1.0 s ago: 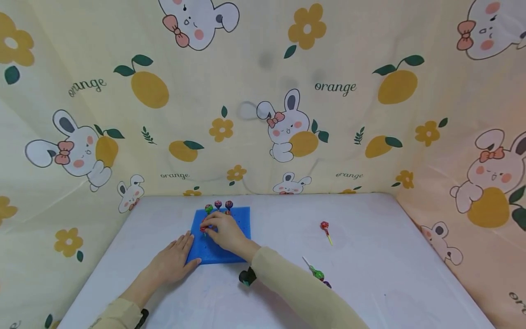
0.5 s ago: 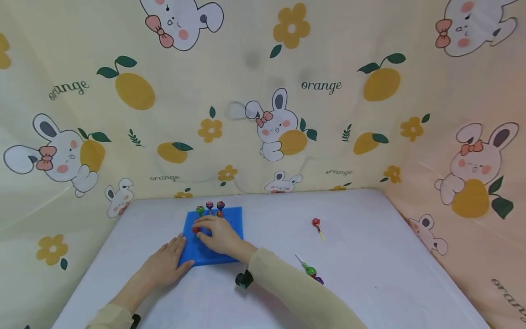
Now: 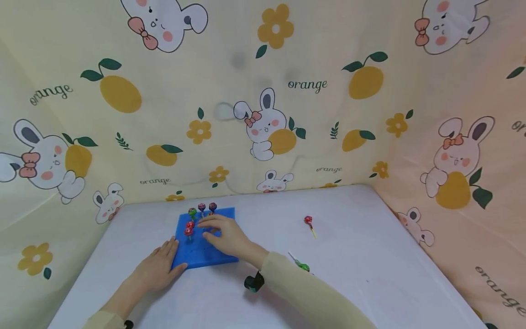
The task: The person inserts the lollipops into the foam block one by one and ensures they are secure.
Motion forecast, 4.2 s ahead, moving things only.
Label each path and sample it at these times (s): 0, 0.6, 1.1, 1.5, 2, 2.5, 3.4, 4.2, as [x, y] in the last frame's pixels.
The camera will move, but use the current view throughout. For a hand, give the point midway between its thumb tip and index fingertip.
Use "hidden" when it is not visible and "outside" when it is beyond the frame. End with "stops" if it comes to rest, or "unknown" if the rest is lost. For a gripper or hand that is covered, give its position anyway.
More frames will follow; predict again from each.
red lollipop with yellow stick: [309, 221] [309, 221] [309, 221] [309, 221] [309, 221] [309, 220] [306, 218] [290, 216]
right hand: [205, 230] [249, 221] [293, 214] [312, 212] [312, 216] [312, 218] [309, 216] [291, 212]

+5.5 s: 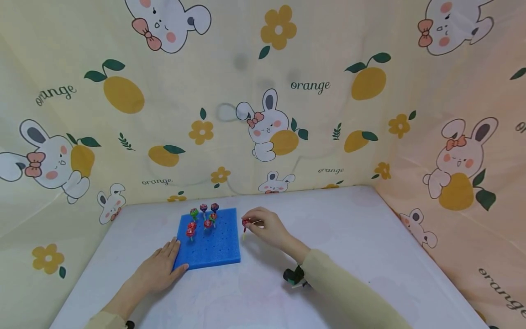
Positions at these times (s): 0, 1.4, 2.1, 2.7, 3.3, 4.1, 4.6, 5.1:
red lollipop with yellow stick: [246, 222] [205, 228] [202, 230] stops
right hand: [249, 222] [208, 228] [206, 230] [205, 231] [207, 232] [231, 228] [254, 228] [280, 234]

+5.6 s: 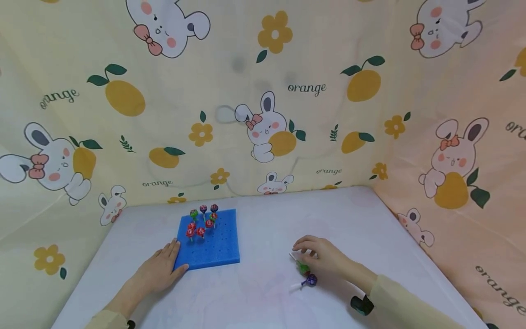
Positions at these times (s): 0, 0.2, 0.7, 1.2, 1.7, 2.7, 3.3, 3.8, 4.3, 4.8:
green lollipop: [304, 269] [304, 269] [304, 268] [303, 268] [302, 268] [296, 255] [278, 242] [262, 236] [244, 227] [234, 223]
right hand: [301, 253] [305, 262] [308, 268] [306, 268] [304, 269] [299, 255] [282, 243] [265, 237] [248, 227] [237, 223]

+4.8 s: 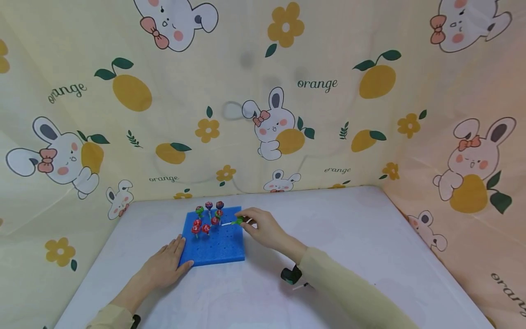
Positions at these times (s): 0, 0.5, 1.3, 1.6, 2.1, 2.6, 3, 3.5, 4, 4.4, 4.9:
green lollipop: [239, 221] [230, 222] [225, 224] [223, 223] [219, 225] [218, 226] stops
right hand: [243, 221] [233, 222] [229, 224] [225, 224] [220, 224] [220, 225] [220, 226] [221, 227] [240, 226] [265, 229] [300, 246]

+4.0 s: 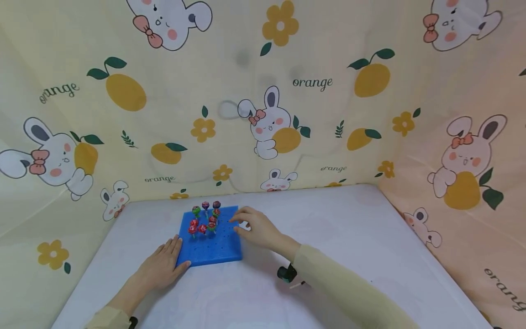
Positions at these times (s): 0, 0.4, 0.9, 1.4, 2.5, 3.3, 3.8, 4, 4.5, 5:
purple lollipop: hidden hidden [312, 278] [312, 278] [311, 276] [297, 258] [285, 251] [279, 247] [266, 239] [252, 237]
right hand: [237, 226] [262, 228] [297, 244] [313, 270] [313, 275] [299, 256] [286, 249] [280, 247] [266, 239] [253, 237]

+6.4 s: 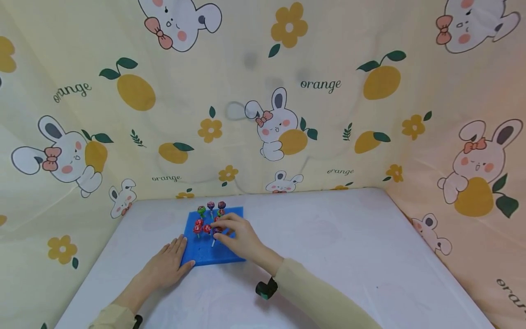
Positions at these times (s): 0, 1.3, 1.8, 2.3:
purple lollipop: [217, 231] [200, 236] [197, 238] hidden
right hand: [217, 230] [201, 236] [198, 237] unknown

